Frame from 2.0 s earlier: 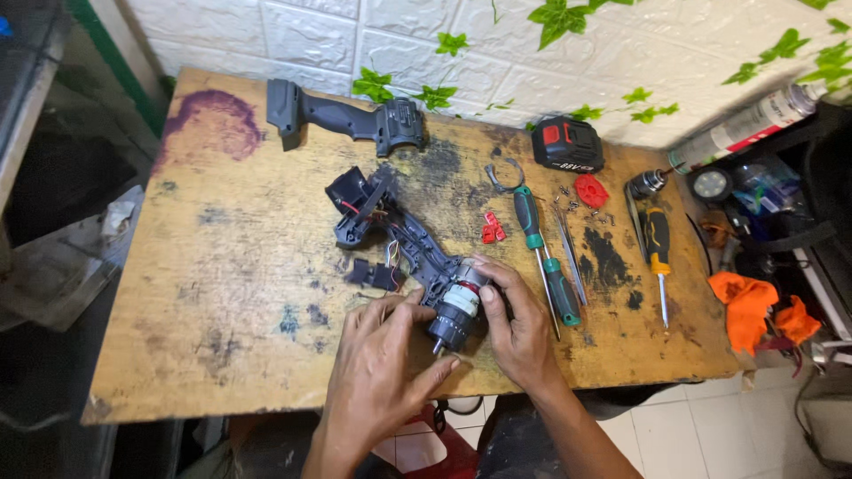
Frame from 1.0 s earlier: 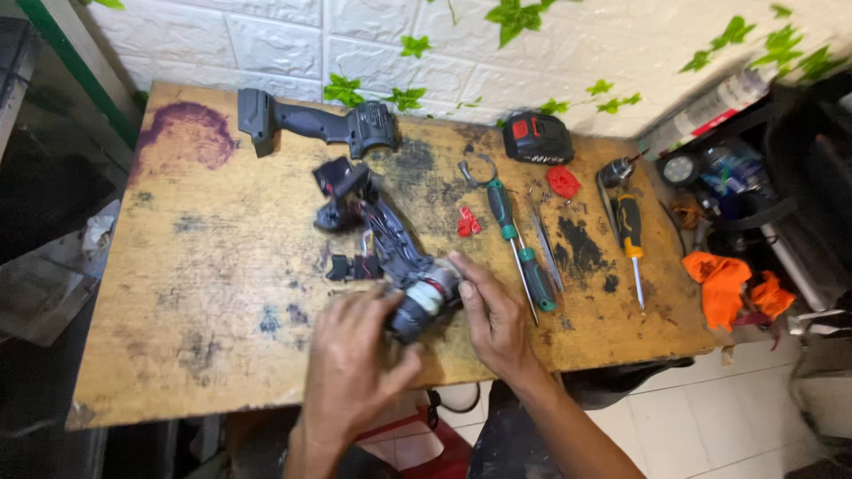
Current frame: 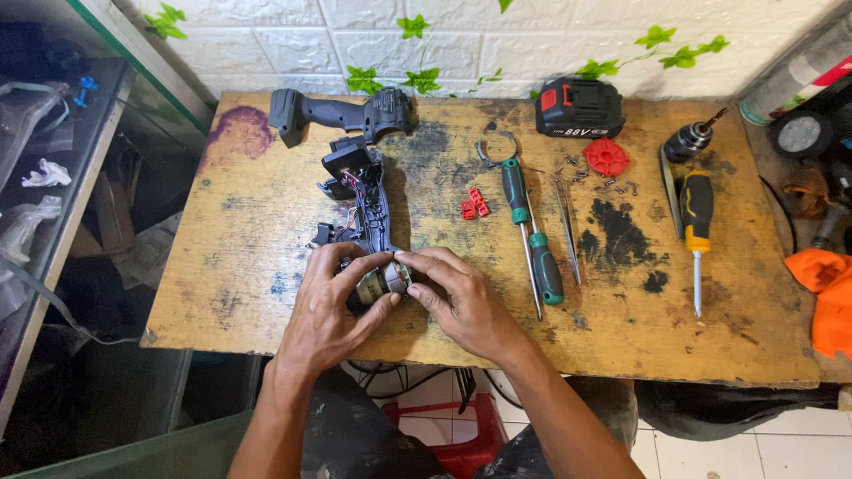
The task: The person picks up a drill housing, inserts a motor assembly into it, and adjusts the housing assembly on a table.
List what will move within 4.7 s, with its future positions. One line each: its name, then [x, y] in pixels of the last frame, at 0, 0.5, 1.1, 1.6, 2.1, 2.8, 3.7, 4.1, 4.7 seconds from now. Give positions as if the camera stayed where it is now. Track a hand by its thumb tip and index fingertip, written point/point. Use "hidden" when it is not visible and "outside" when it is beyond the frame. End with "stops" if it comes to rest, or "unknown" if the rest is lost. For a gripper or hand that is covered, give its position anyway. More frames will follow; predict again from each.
left hand: [395, 299]/[392, 258] [401, 296]/[386, 257] [391, 318]/[372, 259] [390, 316]/[371, 264] [390, 317]/[369, 261] [385, 317]/[370, 261] [383, 314]/[373, 259] [394, 320]/[369, 258] [370, 316]/[345, 256]
right hand: [411, 286]/[394, 255] [414, 287]/[397, 252] [387, 299]/[379, 256] [382, 295]/[382, 266] [380, 292]/[377, 254] [386, 299]/[384, 268] [380, 294]/[390, 268] [382, 294]/[386, 263] [388, 302]/[392, 251]

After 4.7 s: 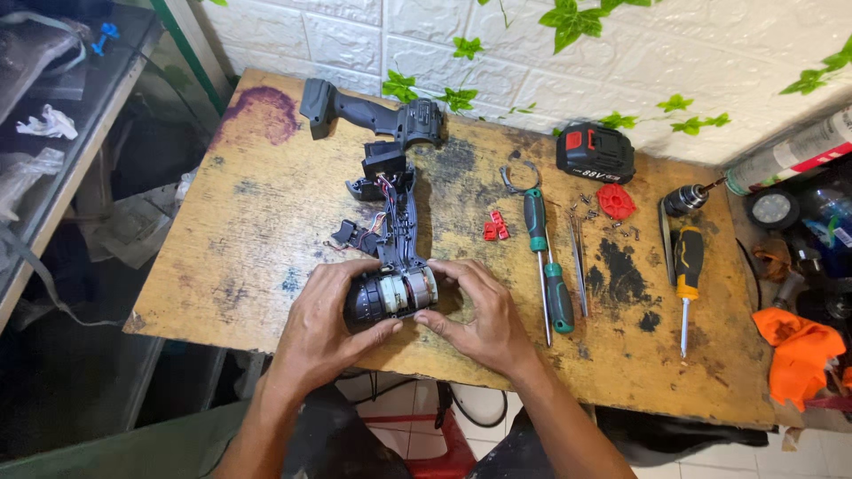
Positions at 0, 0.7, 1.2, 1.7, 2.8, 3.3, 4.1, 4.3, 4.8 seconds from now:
drill motor and gearbox assembly: [393, 294] [401, 306] [404, 312] [403, 311] [401, 300] [391, 293] stops
left hand: [397, 326]/[379, 261] [403, 336]/[386, 283] [403, 337]/[390, 289] [400, 335]/[387, 290] [404, 329]/[381, 280] [397, 322]/[394, 261] [408, 322]/[398, 271] stops
right hand: [419, 314]/[427, 262] [422, 323]/[436, 279] [427, 326]/[438, 281] [428, 327]/[439, 283] [424, 319]/[433, 269] [423, 316]/[424, 266] [412, 313]/[409, 274] stops

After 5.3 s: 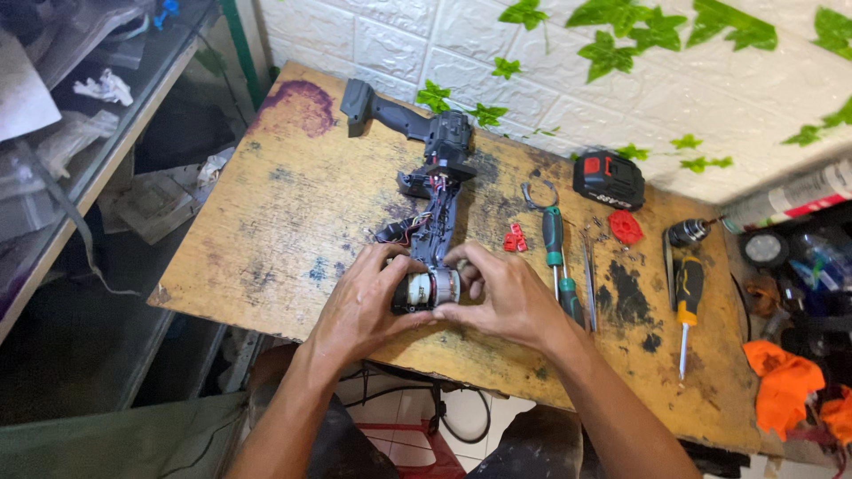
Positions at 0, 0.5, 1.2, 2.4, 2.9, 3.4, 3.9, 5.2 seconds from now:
right hand: [442, 313]/[445, 261] [436, 307]/[439, 269] [439, 310]/[436, 267] [444, 307]/[437, 267] [443, 300]/[437, 270] [434, 298]/[430, 262] [440, 292]/[434, 268] [444, 309]/[466, 263]

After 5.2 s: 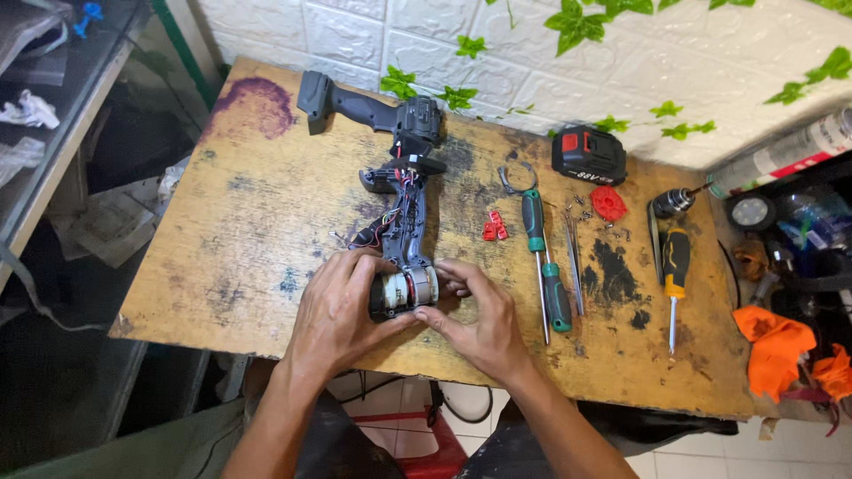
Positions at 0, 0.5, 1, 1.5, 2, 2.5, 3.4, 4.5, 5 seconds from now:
left hand: [408, 321]/[392, 272] [420, 311]/[391, 271] [417, 312]/[391, 271] [421, 326]/[406, 268] [416, 316]/[415, 272] [406, 327]/[404, 264] [401, 324]/[398, 272] stops
right hand: [420, 311]/[439, 261] [415, 302]/[416, 266] [413, 307]/[423, 283] [449, 305]/[442, 280] [448, 292]/[438, 283] [433, 305]/[415, 276] [423, 302]/[406, 260] [422, 301]/[414, 266] [422, 302]/[414, 268]

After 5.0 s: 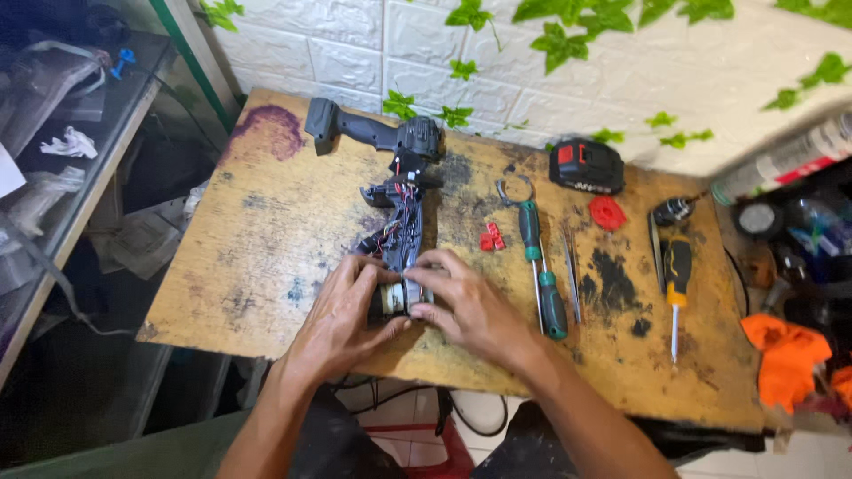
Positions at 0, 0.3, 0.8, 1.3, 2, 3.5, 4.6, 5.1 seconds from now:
left hand: [406, 324]/[399, 281] [400, 330]/[397, 281] [404, 326]/[400, 281] [408, 313]/[399, 286] [390, 340]/[388, 269] [404, 310]/[400, 274] [411, 325]/[406, 279] [414, 316]/[409, 273]
right hand: [414, 308]/[409, 277] [399, 328]/[410, 278] [411, 313]/[406, 276] [408, 310]/[417, 288] [436, 301]/[426, 276] [418, 310]/[411, 275] [431, 312]/[427, 278] [428, 315]/[426, 275]

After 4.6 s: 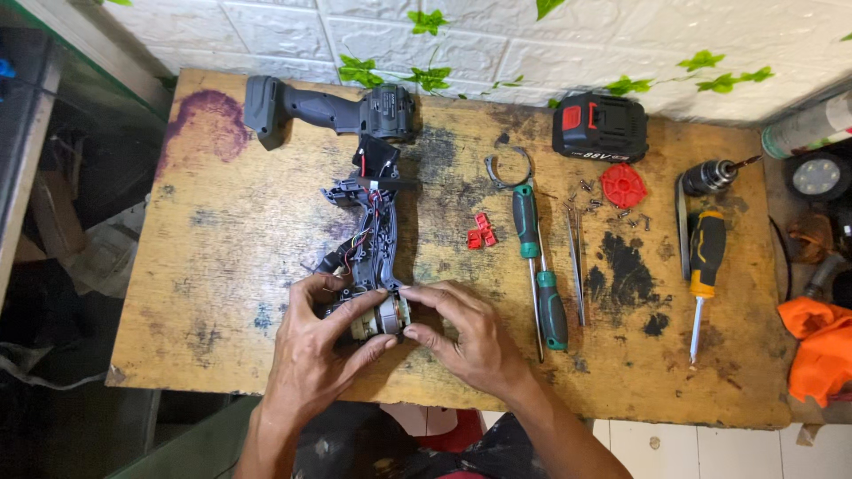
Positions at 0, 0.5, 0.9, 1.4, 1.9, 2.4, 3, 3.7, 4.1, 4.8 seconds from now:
left hand: [388, 342]/[378, 292] [388, 337]/[380, 286] [383, 341]/[379, 283] [389, 335]/[382, 288] [384, 342]/[370, 289] [380, 347]/[370, 299] [372, 357]/[358, 289] [358, 351]/[347, 306] stops
right hand: [407, 331]/[402, 290] [404, 333]/[400, 286] [414, 328]/[404, 280] [407, 330]/[401, 285] [396, 332]/[385, 287] [392, 333]/[386, 297] [415, 310]/[389, 276] [400, 333]/[389, 291] [387, 339]/[383, 292] [386, 340]/[386, 293]

